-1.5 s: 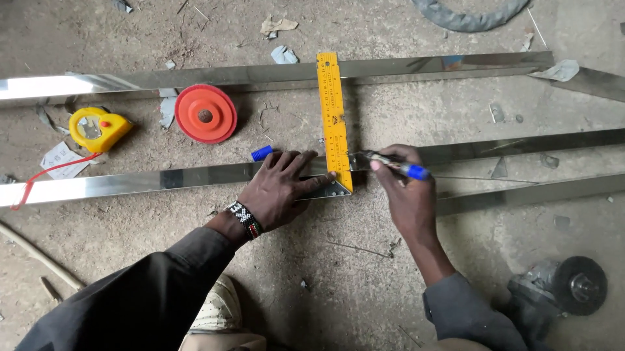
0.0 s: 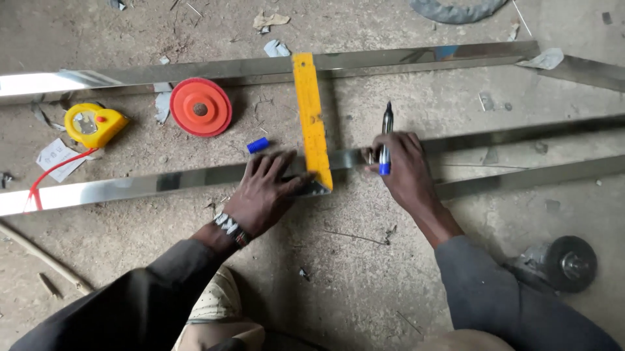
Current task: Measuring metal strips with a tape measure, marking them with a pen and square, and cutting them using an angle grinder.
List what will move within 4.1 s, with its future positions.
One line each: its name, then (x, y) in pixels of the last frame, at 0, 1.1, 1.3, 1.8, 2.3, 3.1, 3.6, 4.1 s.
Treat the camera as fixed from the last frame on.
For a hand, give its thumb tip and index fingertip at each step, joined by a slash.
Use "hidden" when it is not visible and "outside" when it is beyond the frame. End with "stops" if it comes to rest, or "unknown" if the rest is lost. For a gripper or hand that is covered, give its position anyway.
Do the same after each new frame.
yellow try square: (312, 130) (322, 117) (324, 119) (313, 122) (326, 131) (324, 131) (317, 142) (328, 126)
blue and black marker pen: (387, 138) (362, 152) (371, 170) (382, 129) (399, 140) (387, 180) (384, 150) (384, 127)
long shiny steel square tube: (312, 163) (306, 154) (306, 154) (304, 157) (312, 167) (312, 167) (311, 179) (316, 166)
left hand: (294, 188)/(313, 171) (302, 186)/(323, 157) (300, 186)/(323, 157) (292, 194)/(312, 170) (303, 200)/(327, 173) (302, 201)/(323, 172) (296, 212)/(316, 187) (307, 200)/(330, 172)
right hand: (365, 166)/(373, 146) (353, 158)/(352, 143) (359, 169)/(358, 163) (372, 158)/(373, 138) (378, 150)/(382, 127) (372, 176)/(367, 166) (374, 177)/(370, 151) (367, 168)/(368, 135)

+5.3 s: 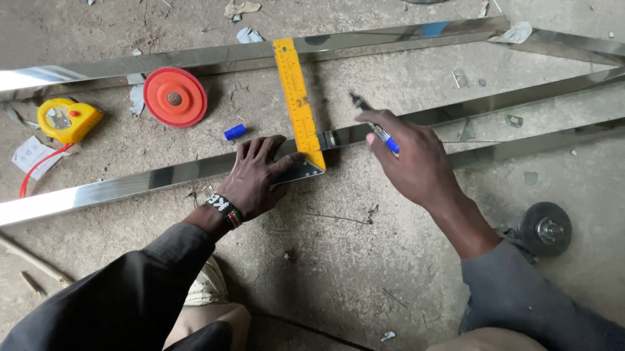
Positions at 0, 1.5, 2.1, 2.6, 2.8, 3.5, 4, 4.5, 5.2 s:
yellow try square: (300, 112) (208, 96) stops
blue and black marker pen: (376, 125) (321, 129) (290, 132) (282, 127) (303, 94) stops
blue marker cap: (235, 132) (235, 132) (255, 132) (250, 117) (283, 77) stops
grey angle grinder: (529, 236) (529, 236) (529, 236) (529, 236) (529, 236) (489, 195) (467, 160) (478, 191) (462, 213)
long shiny steel square tube: (293, 146) (293, 146) (293, 146) (293, 146) (290, 175) (291, 183) (291, 183) (278, 179) (297, 170)
left hand: (285, 187)/(302, 153) (163, 108)/(141, 91) (252, 138)/(257, 127) (236, 136)/(228, 105) (245, 173)/(240, 150) (471, 336)/(465, 259) (417, 279)/(408, 208) (263, 199)/(261, 178) (286, 177)/(292, 166)
right hand: (374, 141)/(360, 122) (325, 151)/(315, 112) (302, 141)/(285, 124) (316, 146)/(317, 114) (525, 193)/(530, 185) (470, 219)/(459, 200) (454, 148)/(451, 135) (467, 189)/(464, 159) (442, 209)/(445, 162)

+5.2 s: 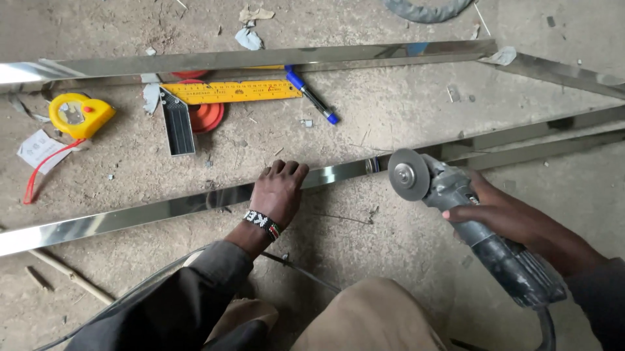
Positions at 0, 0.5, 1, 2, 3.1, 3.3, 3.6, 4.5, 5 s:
grey angle grinder: (471, 219) (460, 228) (456, 224) (446, 209) (447, 219) (448, 223) (447, 219) (446, 216) (454, 216)
long shiny steel square tube: (317, 176) (319, 178) (316, 180) (308, 168) (314, 181) (314, 183) (314, 181) (314, 181) (318, 177)
left hand: (296, 181)/(301, 170) (296, 185)/(304, 169) (296, 186)/(304, 170) (282, 194)/(298, 174) (289, 195)/(303, 175) (290, 194)/(304, 175) (290, 195)/(304, 175) (288, 197)/(303, 174) (289, 188)/(300, 175)
right hand: (452, 216)/(448, 172) (439, 226)/(438, 182) (433, 221)/(436, 183) (436, 225)/(440, 181) (435, 224)/(440, 179) (434, 225)/(441, 179) (429, 220)/(439, 178) (432, 209)/(442, 174) (437, 215)/(445, 166)

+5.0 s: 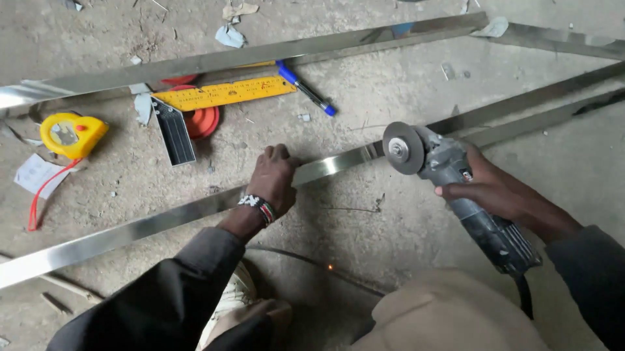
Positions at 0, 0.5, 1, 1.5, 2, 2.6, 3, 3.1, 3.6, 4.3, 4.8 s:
grey angle grinder: (462, 195) (452, 203) (449, 200) (440, 186) (444, 189) (441, 187) (462, 187) (462, 195) (454, 197) (443, 182) (446, 192)
left hand: (289, 185)/(299, 170) (289, 182)/(300, 166) (286, 189)/(299, 166) (285, 187)/(300, 162) (285, 186)/(300, 162) (289, 188)/(298, 169) (278, 186)/(296, 169) (281, 187)/(298, 164) (279, 188)/(293, 165) stops
right hand: (442, 196)/(445, 146) (433, 202)/(435, 156) (430, 199)/(431, 161) (420, 183)/(428, 142) (423, 187)/(425, 146) (423, 185)/(423, 144) (442, 188)/(448, 137) (441, 194)/(447, 140) (433, 198)/(434, 152) (421, 179)/(427, 137) (427, 187)/(426, 151)

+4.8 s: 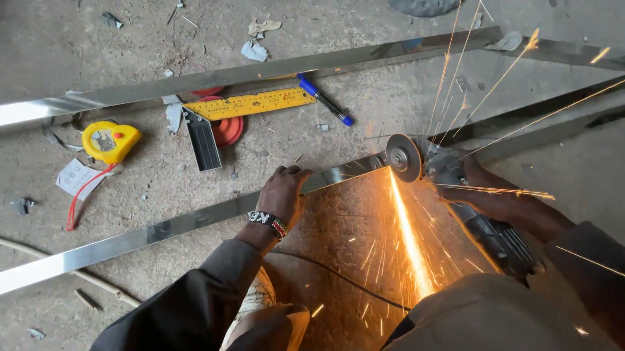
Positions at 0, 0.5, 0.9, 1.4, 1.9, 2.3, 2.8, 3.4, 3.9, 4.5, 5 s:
grey angle grinder: (464, 203) (467, 202) (476, 192) (474, 219) (471, 220) (467, 207) (465, 209) (464, 210) (453, 188) (470, 175) (467, 186)
left hand: (294, 193)/(309, 173) (299, 195)/(309, 173) (305, 193)/(308, 187) (307, 202)/(319, 184) (306, 201)/(319, 185) (308, 202)/(319, 180) (305, 200)/(318, 180) (304, 201)/(318, 179) (437, 268)/(420, 202) (440, 253)/(449, 214) (433, 263)/(444, 221)
right hand: (445, 198)/(444, 162) (443, 199)/(438, 175) (455, 189)/(454, 145) (456, 220)/(455, 173) (451, 218)/(454, 173) (443, 203)/(446, 161) (444, 208)/(449, 179) (444, 208)/(441, 165) (451, 181)/(454, 165) (462, 165)/(462, 156) (461, 174)/(458, 166)

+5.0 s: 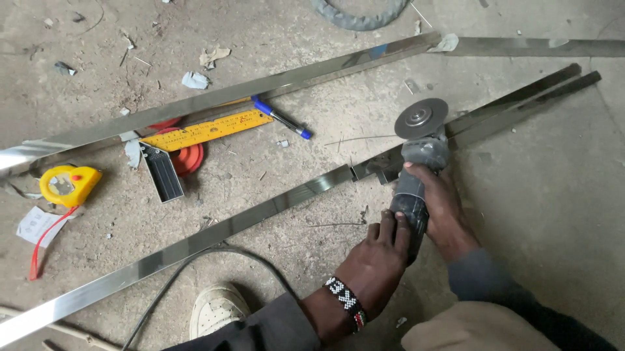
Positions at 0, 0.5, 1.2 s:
grey angle grinder: (417, 178) (416, 183) (435, 228)
left hand: (395, 255)/(400, 213) (400, 263)/(405, 229) (277, 154)/(275, 139)
right hand: (412, 169)/(411, 161) (411, 177)/(418, 164) (451, 210)/(412, 220)

